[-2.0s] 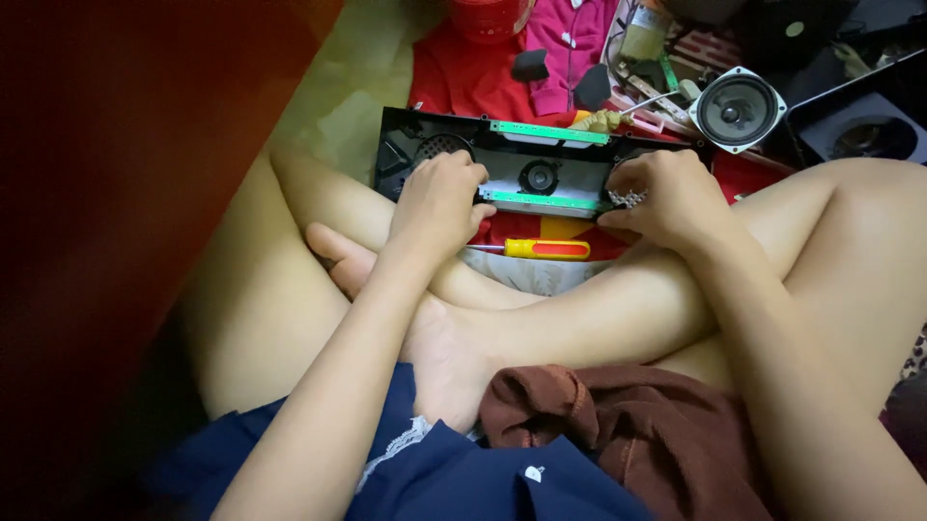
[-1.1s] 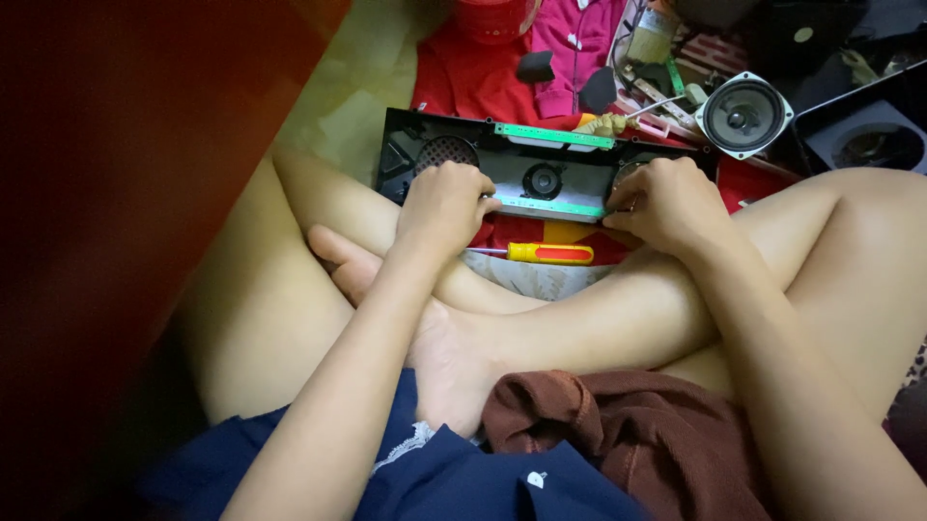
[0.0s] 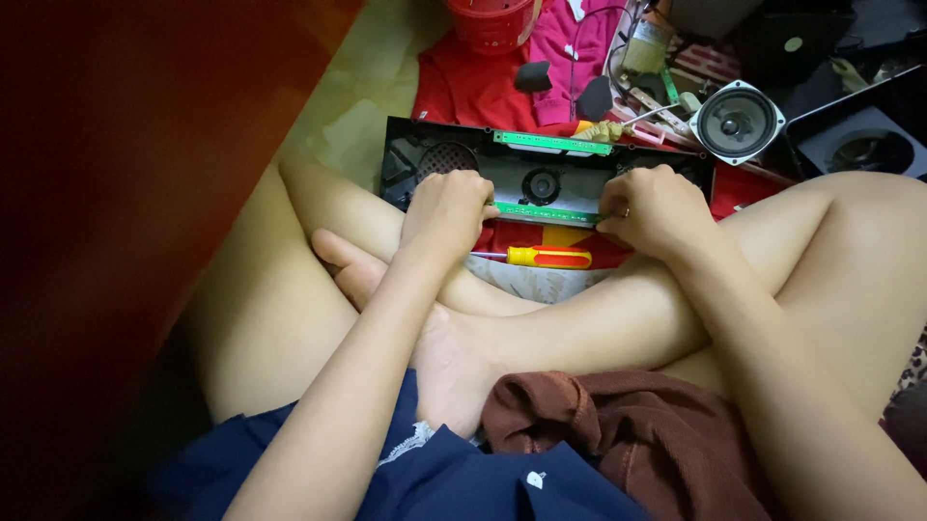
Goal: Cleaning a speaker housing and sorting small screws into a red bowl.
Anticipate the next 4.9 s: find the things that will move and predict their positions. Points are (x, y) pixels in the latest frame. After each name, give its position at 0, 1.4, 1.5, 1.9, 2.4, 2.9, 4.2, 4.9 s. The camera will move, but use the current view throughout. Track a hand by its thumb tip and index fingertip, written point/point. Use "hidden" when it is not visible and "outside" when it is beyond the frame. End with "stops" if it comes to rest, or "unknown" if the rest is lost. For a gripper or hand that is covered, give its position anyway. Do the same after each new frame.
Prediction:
green circuit board strip: (545, 213) (549, 213) (550, 213) (551, 212) (527, 208) (529, 208) (541, 211) (542, 210)
left hand: (492, 209)/(485, 206) (503, 207)/(497, 208) (503, 209)/(495, 209) (504, 210)/(492, 209) (505, 210)/(492, 210) (502, 208)/(493, 207) (525, 212)/(534, 141) (528, 212)/(531, 144)
right hand: (609, 229)/(608, 220) (595, 225)/(592, 213) (593, 225)/(592, 213) (583, 235)/(589, 209) (546, 211)/(543, 211) (545, 215)/(547, 213) (534, 218)/(538, 162) (565, 220)/(555, 161)

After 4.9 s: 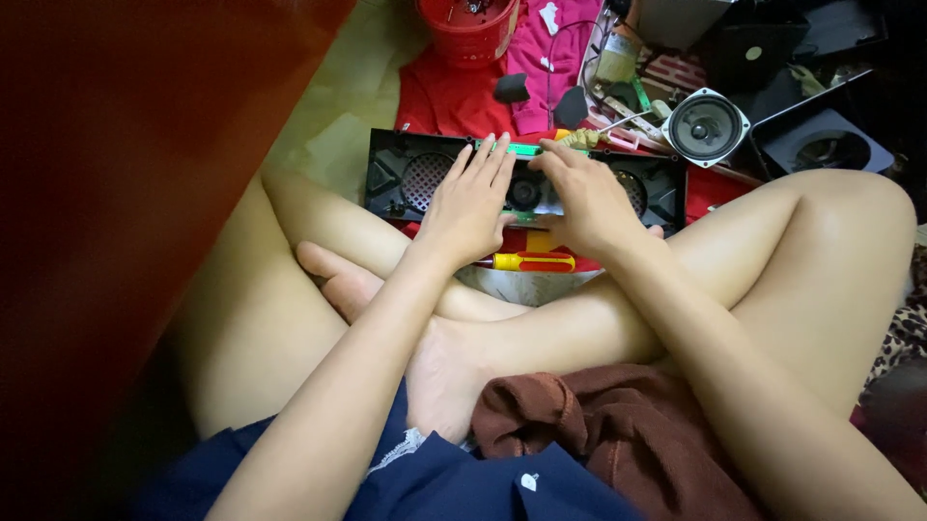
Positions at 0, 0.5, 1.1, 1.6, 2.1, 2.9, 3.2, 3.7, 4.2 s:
left hand: (510, 219)/(510, 152) (510, 218)/(511, 151) (511, 218)/(513, 152) (513, 223)/(514, 154) (514, 223)/(516, 152) (515, 223)/(513, 150) (516, 230)/(514, 143) (493, 230)/(481, 150) (461, 230)/(449, 198)
right hand: (545, 226)/(534, 169) (546, 225)/(544, 168) (547, 225)/(544, 174) (546, 225)/(543, 172) (545, 225)/(544, 173) (543, 225)/(542, 161) (543, 225)/(541, 161) (539, 226)/(545, 168) (554, 284)/(566, 299)

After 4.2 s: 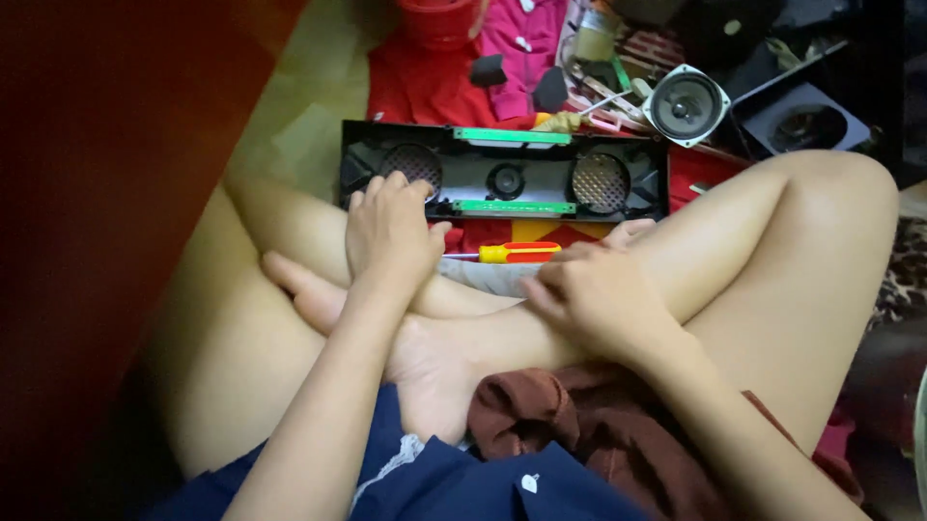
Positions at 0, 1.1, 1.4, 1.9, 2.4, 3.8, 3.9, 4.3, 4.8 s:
left hand: (442, 231)/(428, 198) (474, 211)/(460, 195) (474, 211)/(460, 197) (474, 212)/(460, 198) (472, 216)/(462, 205) (473, 220)/(464, 210) stops
right hand: (539, 285)/(553, 299) (532, 272)/(560, 285) (536, 254)/(569, 222) (531, 252)/(585, 213) (536, 263)/(583, 218) (533, 283)/(535, 227) stops

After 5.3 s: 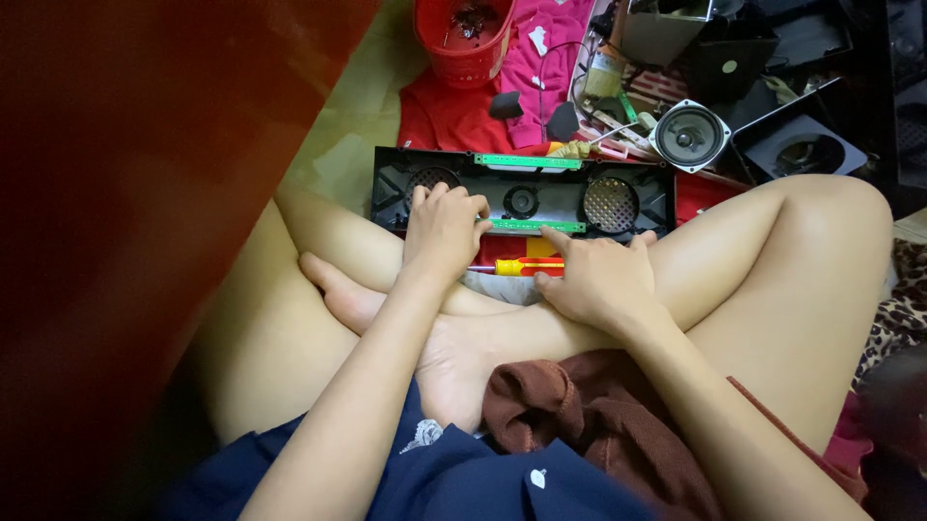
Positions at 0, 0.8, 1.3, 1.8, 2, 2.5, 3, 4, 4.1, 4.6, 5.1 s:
right hand: (542, 278)/(543, 230) (543, 276)/(543, 231) (540, 279)/(540, 233) (539, 281)/(539, 234) (540, 278)/(540, 233) (538, 282)/(525, 234) (535, 280)/(523, 232) (538, 279)/(531, 233) stops

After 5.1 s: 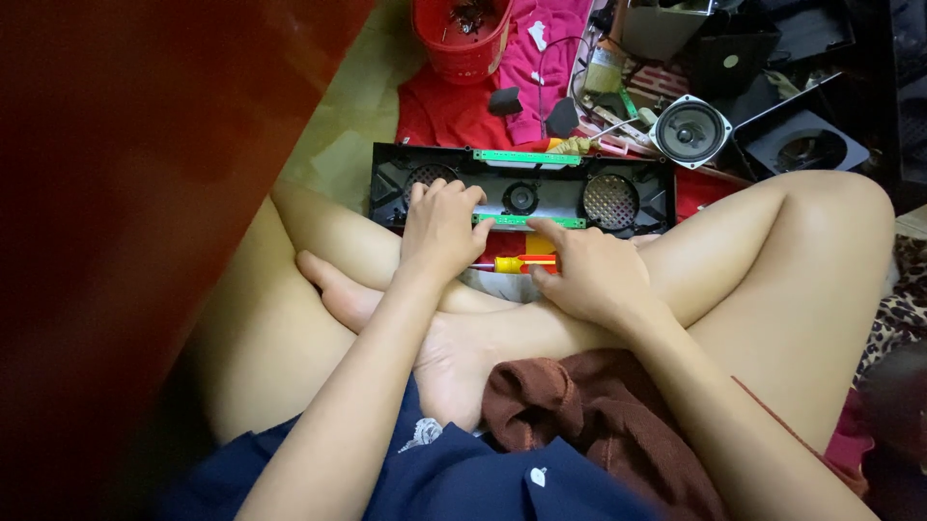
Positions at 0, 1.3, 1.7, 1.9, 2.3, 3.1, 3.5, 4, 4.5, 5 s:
green circuit board strip: (529, 221) (579, 242) stops
brown cloth: (616, 420) (624, 424) (612, 353) (614, 354) (577, 338) (598, 305) (671, 319) (786, 302) (806, 411) (827, 317)
left hand: (486, 223)/(481, 205) (505, 188)/(486, 203) (541, 227)/(553, 233) (562, 247)/(557, 231) (430, 183)/(445, 186) (380, 214)/(393, 207) (524, 292)/(491, 299) (659, 224)/(669, 189) (824, 403)/(815, 385) (892, 409)/(888, 401)
right hand: (538, 272)/(533, 227) (565, 383)/(556, 381) (592, 217)/(588, 212) (596, 211)/(583, 221) (616, 288)/(607, 280) (659, 257)/(640, 244) (736, 333)/(785, 318) outside (893, 436)/outside outside

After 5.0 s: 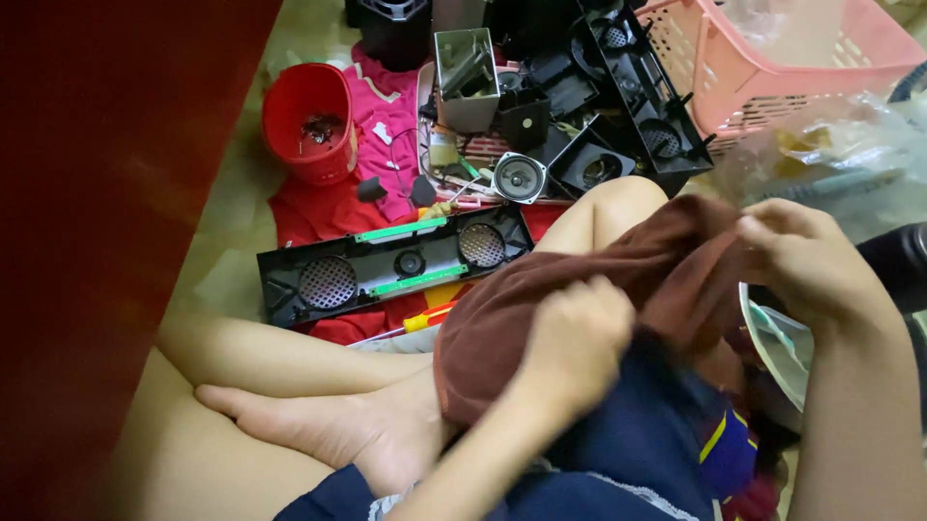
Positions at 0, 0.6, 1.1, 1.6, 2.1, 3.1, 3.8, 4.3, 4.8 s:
brown cloth: (608, 282) (590, 290) (579, 309) (557, 326) stops
red plastic bowl of screws: (311, 123) (311, 123) (311, 123) (311, 123) (306, 129) (389, 265) (390, 254) (389, 259) (388, 266)
left hand: (614, 320)/(611, 316) (575, 340)/(572, 301) (539, 322)/(535, 314) (317, 215)/(264, 169) (331, 176)/(303, 177) (318, 342)/(321, 285) (408, 340)/(325, 262) (405, 346)/(330, 272) (392, 343)/(313, 275)
right hand: (747, 224)/(738, 228) (624, 365)/(645, 329) (592, 301)/(598, 301) (470, 271)/(483, 273) (476, 269)/(485, 272) (480, 227)/(466, 233) (476, 216)/(476, 197) (475, 232)/(478, 217) (476, 246)/(474, 233)

